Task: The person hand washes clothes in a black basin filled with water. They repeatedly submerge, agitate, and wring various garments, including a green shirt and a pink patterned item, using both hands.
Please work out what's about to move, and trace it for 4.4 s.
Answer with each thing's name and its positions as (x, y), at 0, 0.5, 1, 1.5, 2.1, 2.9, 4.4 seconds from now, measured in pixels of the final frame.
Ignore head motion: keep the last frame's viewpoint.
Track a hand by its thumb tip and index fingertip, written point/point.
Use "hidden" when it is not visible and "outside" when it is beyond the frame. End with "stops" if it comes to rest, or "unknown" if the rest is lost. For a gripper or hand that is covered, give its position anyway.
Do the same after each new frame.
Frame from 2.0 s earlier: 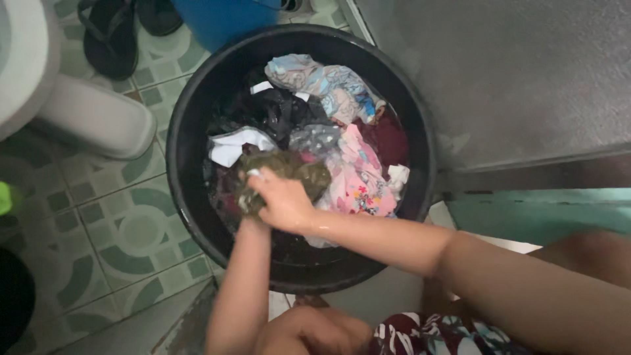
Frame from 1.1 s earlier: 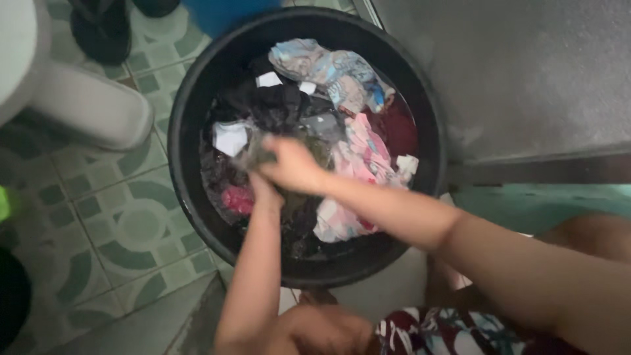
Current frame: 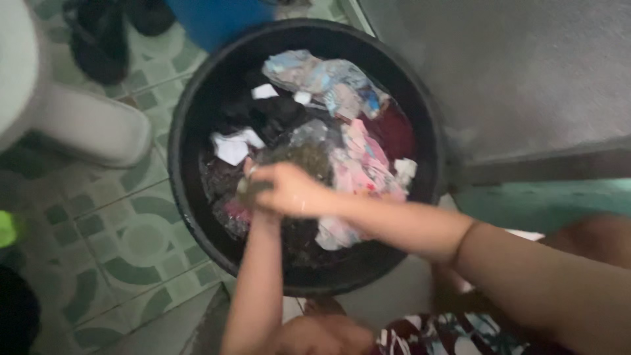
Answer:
olive green shirt: (294, 166) (288, 180) (290, 179) (214, 110) (202, 107) (253, 149) (266, 116)
left hand: (248, 163)/(273, 152) (259, 167)/(281, 164) (253, 171)/(270, 173) (302, 178)/(225, 134) (223, 138)/(140, 117) (216, 192)/(264, 160) (298, 196)/(259, 152)
right hand: (267, 203)/(258, 190) (260, 129)/(259, 114) (260, 127)/(258, 117) (173, 92)/(141, 53) (256, 136)/(234, 148) (234, 137)/(213, 114) (242, 94)/(240, 70)

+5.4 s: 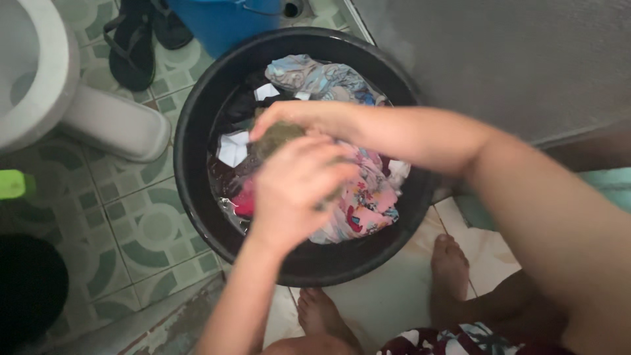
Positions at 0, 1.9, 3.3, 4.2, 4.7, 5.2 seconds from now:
olive green shirt: (284, 140) outside outside hidden hidden hidden
black garment with white trim: (243, 123) (243, 124) (287, 176) (286, 164) (274, 156) (271, 171)
left hand: (332, 193)/(349, 171) (294, 195)/(274, 172) (254, 174)/(274, 158) (283, 170)/(255, 166) (249, 155)/(271, 154) (243, 160)/(263, 157)
right hand: (257, 131)/(249, 134) (260, 110)/(251, 92) (244, 203)/(254, 187) (292, 161)/(288, 148) (264, 137)/(267, 126) (254, 133)/(264, 132)

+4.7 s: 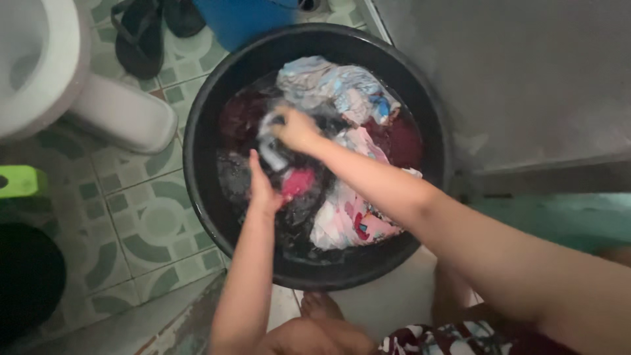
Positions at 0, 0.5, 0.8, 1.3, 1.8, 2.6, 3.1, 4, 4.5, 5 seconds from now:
black garment with white trim: (281, 153) (279, 169) (287, 162) (289, 164) (293, 164) (295, 176) (273, 157) (290, 176) (288, 159) (285, 182)
left hand: (256, 152)/(277, 150) (250, 157)/(270, 154) (284, 179)/(258, 166) (276, 169)/(265, 168) (254, 151)/(275, 142) (287, 160)/(271, 179) (249, 145)/(266, 144) (289, 180)/(257, 163) (276, 151)/(259, 153) (264, 167)/(285, 166)
right hand: (272, 133)/(275, 122) (265, 131)/(274, 129) (286, 160)/(281, 136) (283, 143)/(288, 126) (260, 187)/(262, 167) (288, 152)/(287, 135) (263, 137)/(265, 124) (291, 166)/(283, 141) (284, 127)/(290, 120) (279, 138)/(284, 121)

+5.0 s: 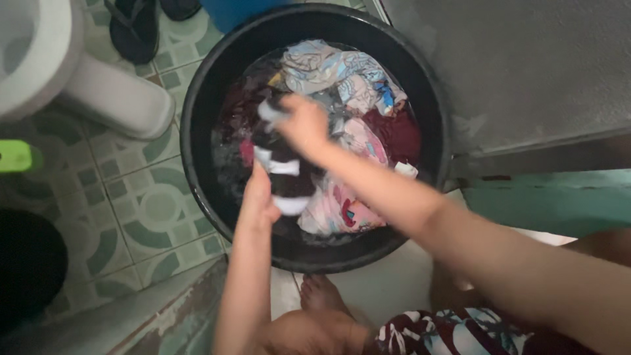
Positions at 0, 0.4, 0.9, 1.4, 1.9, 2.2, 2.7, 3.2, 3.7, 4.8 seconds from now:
black garment with white trim: (284, 168) (297, 154) (299, 151) (282, 151) (301, 153) (301, 158) (280, 157) (290, 158) (297, 158) (287, 166)
left hand: (263, 152)/(284, 153) (285, 161)/(268, 162) (282, 146)/(266, 147) (270, 142)/(285, 141) (287, 163)/(267, 146) (282, 145)/(270, 147) (248, 137)/(257, 141) (266, 150)/(260, 147) (284, 146)/(266, 146) (264, 156)/(254, 155)
right hand: (277, 123)/(282, 106) (297, 153)/(287, 126) (289, 116)/(295, 107) (263, 164)/(267, 150) (299, 157)/(287, 132) (298, 134)/(297, 118) (266, 128)/(266, 114) (292, 116)/(298, 101) (289, 146)/(293, 126) (292, 130)/(294, 112)

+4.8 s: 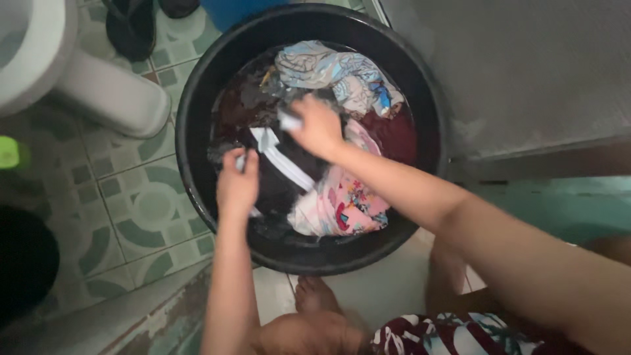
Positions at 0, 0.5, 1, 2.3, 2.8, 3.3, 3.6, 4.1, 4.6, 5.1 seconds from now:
black garment with white trim: (281, 166) (292, 156) (281, 166) (284, 151) (268, 162) (289, 150) (289, 147) (276, 155) (280, 168) (291, 151)
left hand: (258, 155)/(247, 154) (282, 159)/(264, 146) (256, 145)/(263, 139) (277, 152)/(253, 130) (245, 146)/(264, 140) (281, 177)/(257, 162) (283, 168)/(259, 155) (250, 149)/(271, 143) (251, 159)/(256, 155) (291, 168)/(281, 151)
right hand: (287, 129)/(289, 111) (292, 151)/(290, 124) (267, 146)/(264, 127) (287, 133)/(290, 115) (251, 186)/(255, 173) (288, 168)/(276, 140) (284, 162)/(283, 133) (275, 123)/(283, 110) (282, 127)/(292, 110) (283, 155)/(291, 124)

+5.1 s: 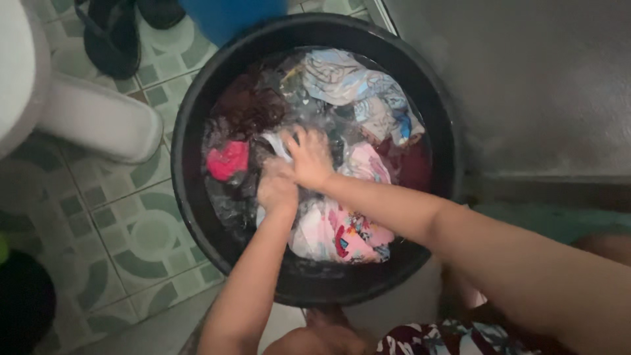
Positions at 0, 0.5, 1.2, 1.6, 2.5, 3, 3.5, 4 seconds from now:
black garment with white trim: (284, 158) (272, 151) (257, 149) (286, 156) (254, 138) (264, 179) (286, 156) (284, 150)
left hand: (284, 173)/(272, 156) (254, 154)/(242, 143) (145, 152)/(148, 148) (281, 184)/(265, 164) (250, 169)/(227, 154) (245, 185)/(229, 144) (300, 185)/(274, 156) (274, 160)/(259, 143)
right hand: (276, 166)/(283, 132) (273, 142)/(277, 114) (316, 74)/(297, 57) (290, 177)/(285, 148) (268, 117)/(245, 90) (286, 153)/(284, 124) (295, 169)/(286, 153) (286, 142)/(276, 138)

